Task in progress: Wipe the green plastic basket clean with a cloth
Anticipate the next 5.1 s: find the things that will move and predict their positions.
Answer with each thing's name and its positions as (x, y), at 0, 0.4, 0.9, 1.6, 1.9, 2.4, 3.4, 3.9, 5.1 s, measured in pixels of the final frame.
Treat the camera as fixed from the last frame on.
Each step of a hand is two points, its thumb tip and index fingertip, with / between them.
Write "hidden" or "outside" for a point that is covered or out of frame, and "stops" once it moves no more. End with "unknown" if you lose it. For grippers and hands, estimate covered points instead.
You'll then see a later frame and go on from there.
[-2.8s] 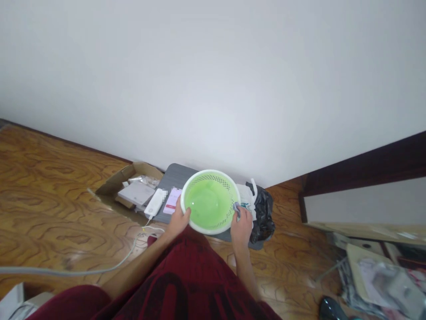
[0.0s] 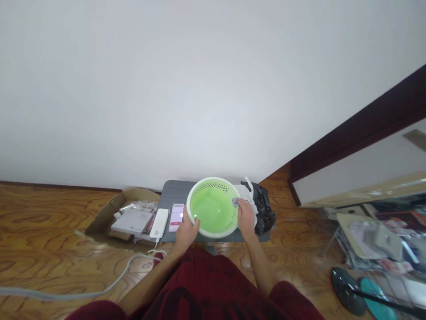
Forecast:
small grey-purple cloth: (235, 202) (234, 224) (235, 197) (184, 197) (200, 182) (241, 201) (237, 216) (237, 199) (217, 239)
right hand: (241, 206)/(235, 201) (239, 231)/(234, 223) (240, 200)/(235, 196) (190, 193)/(184, 196) (204, 183)/(197, 183) (245, 204)/(238, 201) (241, 220)/(235, 216) (242, 203)/(235, 199) (223, 240)/(215, 239)

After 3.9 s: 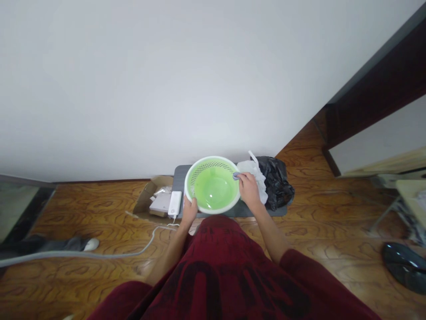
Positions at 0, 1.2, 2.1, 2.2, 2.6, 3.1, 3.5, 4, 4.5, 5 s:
small grey-purple cloth: (236, 176) (216, 215) (237, 199) (239, 192) (236, 195) (240, 182) (237, 177) (241, 185) (234, 167) (238, 181)
right hand: (241, 180)/(235, 176) (222, 216)/(213, 216) (244, 202)/(235, 199) (244, 196)/(237, 193) (241, 198)/(234, 194) (244, 186)/(239, 183) (241, 181)/(236, 177) (243, 190)/(238, 186) (237, 170)/(232, 168) (243, 185)/(238, 181)

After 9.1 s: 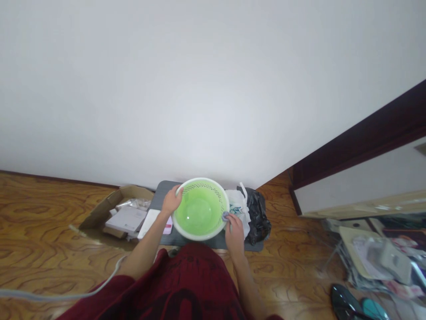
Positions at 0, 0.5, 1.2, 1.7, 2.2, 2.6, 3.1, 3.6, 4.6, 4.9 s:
small grey-purple cloth: (226, 217) (224, 206) (224, 211) (228, 205) (224, 214) (226, 201) (227, 211) (227, 203) (227, 217) (226, 214)
left hand: (182, 189)/(181, 186) (177, 194)/(176, 191) (176, 205)/(171, 198) (189, 186)/(184, 180) (183, 185)/(179, 182) (180, 191)/(178, 186) (181, 194)/(178, 187) (178, 197)/(175, 191) (176, 203)/(174, 196) (176, 203)/(175, 196)
right hand: (229, 222)/(223, 217) (229, 212)/(223, 207) (228, 216)/(224, 211) (233, 210)/(227, 206) (229, 218)/(223, 214) (230, 205)/(224, 201) (231, 216)/(226, 212) (231, 208)/(225, 204) (232, 222)/(226, 218) (232, 218)/(225, 214)

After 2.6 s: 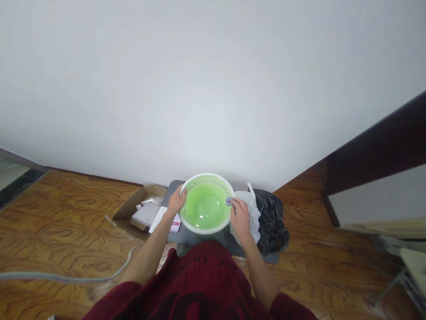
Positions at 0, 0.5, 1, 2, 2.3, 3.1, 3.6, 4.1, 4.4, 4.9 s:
small grey-purple cloth: (230, 202) (230, 213) (231, 204) (231, 219) (230, 215) (232, 215) (232, 209) (231, 205) (231, 202) (232, 209)
left hand: (186, 189)/(185, 184) (186, 192)/(184, 185) (182, 195)/(181, 189) (180, 200)/(180, 194) stops
right hand: (234, 207)/(228, 201) (235, 218)/(230, 214) (235, 209)/(230, 205) (235, 225)/(229, 220) (235, 221)/(229, 216) (237, 221)/(231, 215) (237, 214)/(230, 209) (237, 210)/(230, 206) (235, 207)/(229, 203) (237, 214)/(230, 210)

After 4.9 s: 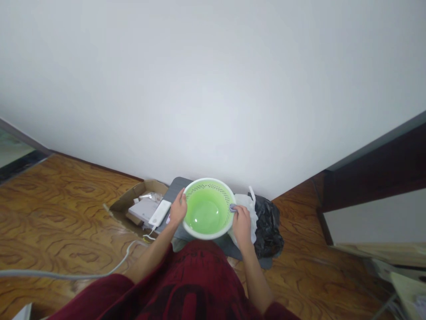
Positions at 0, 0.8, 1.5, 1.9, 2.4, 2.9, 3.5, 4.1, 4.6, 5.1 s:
small grey-purple cloth: (233, 208) (230, 217) (232, 206) (230, 215) (231, 206) (231, 204) (229, 220) (229, 218) (232, 208) (232, 212)
right hand: (237, 213)/(231, 209) (235, 222)/(229, 218) (237, 211)/(231, 207) (235, 220)/(229, 216) (236, 211)/(230, 207) (236, 208)/(229, 204) (235, 224)/(228, 219) (235, 222)/(228, 218) (237, 213)/(230, 209) (236, 217)/(230, 213)

